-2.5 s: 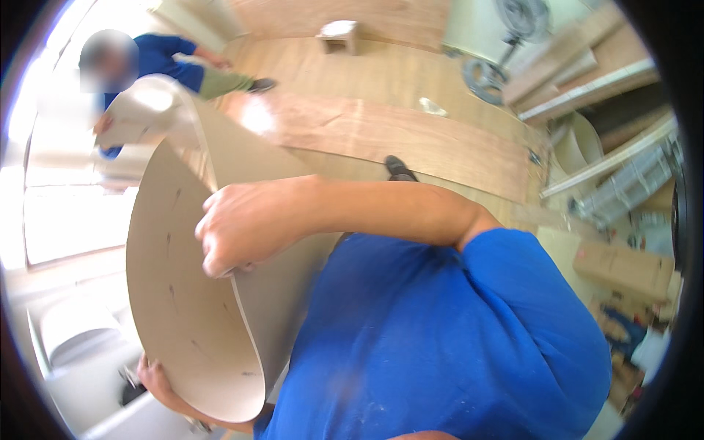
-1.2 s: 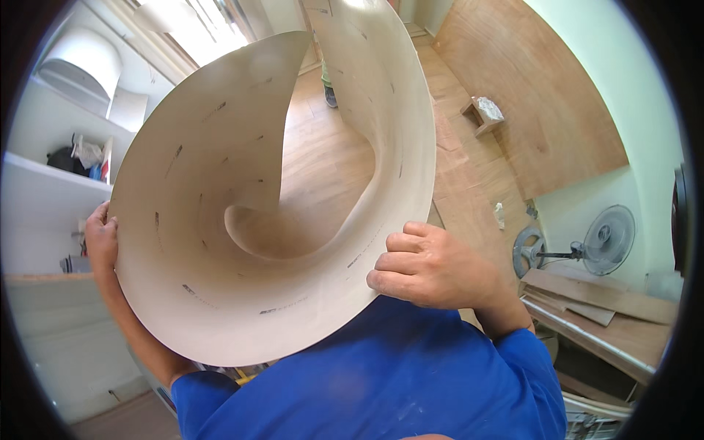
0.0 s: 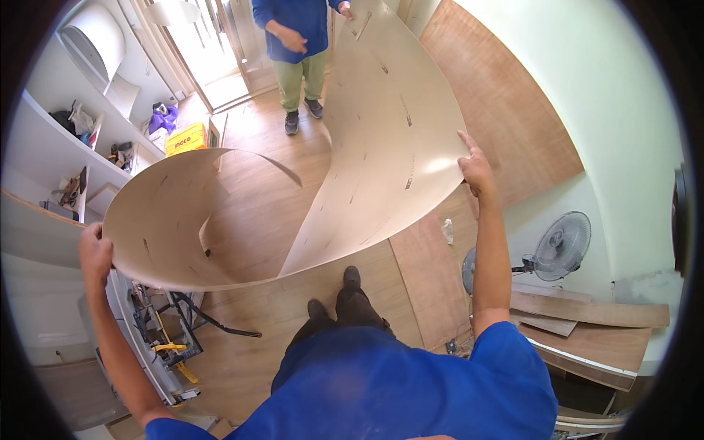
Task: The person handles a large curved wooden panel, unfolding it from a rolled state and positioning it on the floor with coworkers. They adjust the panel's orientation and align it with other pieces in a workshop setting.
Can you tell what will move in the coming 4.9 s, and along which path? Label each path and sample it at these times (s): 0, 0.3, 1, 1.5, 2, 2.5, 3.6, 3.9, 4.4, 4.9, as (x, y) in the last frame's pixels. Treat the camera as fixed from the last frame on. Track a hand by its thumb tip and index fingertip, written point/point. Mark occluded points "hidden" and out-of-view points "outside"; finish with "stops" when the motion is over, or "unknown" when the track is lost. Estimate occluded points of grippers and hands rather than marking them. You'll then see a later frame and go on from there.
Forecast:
large flexible beige laminate sheet: (347, 203) (361, 211) (328, 209) (341, 187) (351, 206) (374, 233) (347, 262) (335, 237) (302, 223) (303, 215)
left hand: (108, 242)/(111, 231) (169, 206)/(167, 191) (380, 265)/(360, 238) (268, 164)/(274, 167) (381, 167)/(372, 180) (364, 195)/(351, 190) (271, 242)/(266, 251) (260, 244)/(256, 254) (207, 263)/(223, 276) (237, 291)/(235, 292)
right hand: (459, 164)/(457, 133) (469, 169)/(470, 147) (318, 165)/(315, 163) (396, 292)/(390, 279) (409, 331)/(412, 319) (423, 357)/(426, 352) (337, 376)/(340, 369) (301, 357)/(305, 353) (252, 318)/(250, 313) (264, 318)/(262, 316)

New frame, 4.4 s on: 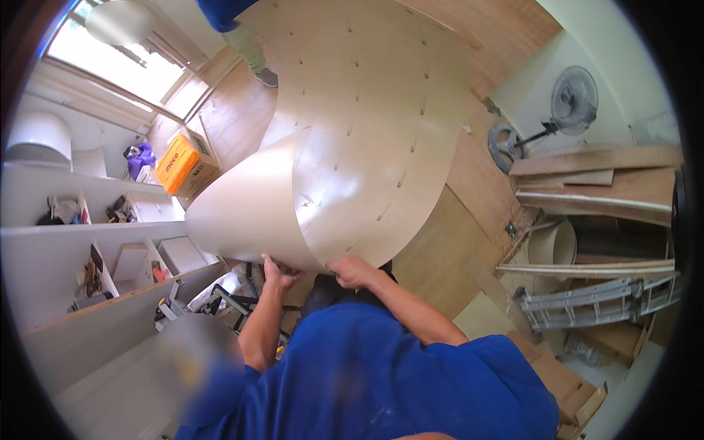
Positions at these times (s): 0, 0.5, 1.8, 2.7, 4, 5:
large flexible beige laminate sheet: (341, 159) (335, 154) (366, 134) (363, 151) (339, 157) (352, 176)
left hand: (264, 251)/(285, 255) (309, 259)/(305, 263) (290, 255)/(284, 245) (323, 261)/(326, 260) (321, 298)/(316, 297) (324, 299)/(308, 294)
right hand: (341, 275)/(336, 272) (345, 273)/(342, 273) (341, 260)/(338, 255) (424, 343)/(426, 340) (445, 284)/(446, 280) (511, 134)/(523, 102)

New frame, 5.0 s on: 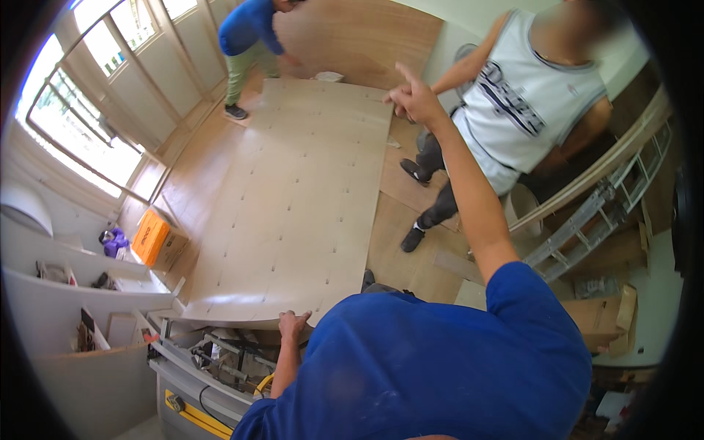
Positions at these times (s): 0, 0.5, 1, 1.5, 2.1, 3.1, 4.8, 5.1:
large flexible beige laminate sheet: (303, 198) (288, 203) (293, 200) (296, 207) (286, 222) (311, 187) (305, 213) (305, 213)
left hand: (308, 314)/(293, 316) (295, 325)/(292, 328) (295, 330)/(295, 329) (296, 334)/(291, 332) (303, 335)/(289, 332) (176, 337)/(157, 337) (320, 340)/(318, 342) (333, 361)/(329, 361)
right hand: (394, 100)/(397, 77) (382, 286)/(386, 277) (362, 260)/(363, 254) (383, 273)/(384, 268) (387, 253)/(387, 254) (410, 276)/(412, 276) (424, 281)/(422, 280) (432, 280)/(431, 277)

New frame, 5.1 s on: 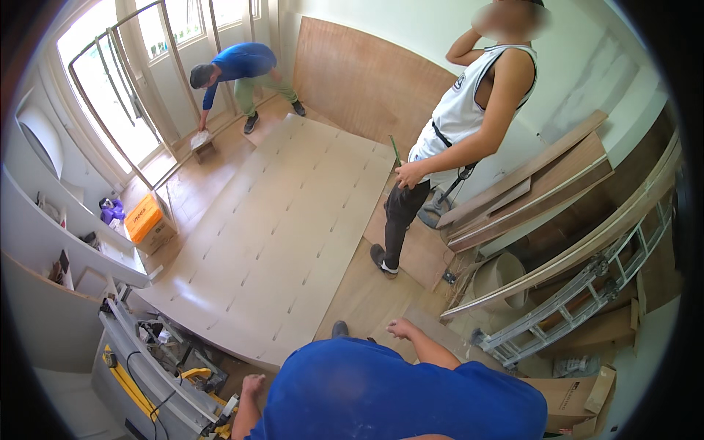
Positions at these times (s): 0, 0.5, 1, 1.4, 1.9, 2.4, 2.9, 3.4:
left hand: (266, 382)/(264, 381) (266, 368)/(265, 368) (271, 371)/(271, 365) (273, 373)/(272, 373) (276, 384)/(275, 384) (289, 391)/(290, 393) (324, 384)/(322, 386) (327, 410)/(327, 413)
right hand: (383, 329)/(383, 327) (381, 335)/(381, 331) (384, 351)/(386, 345) (376, 347)/(379, 350) (373, 347)/(377, 345) (385, 341)/(389, 337) (324, 331)/(320, 327) (334, 326)/(325, 321)

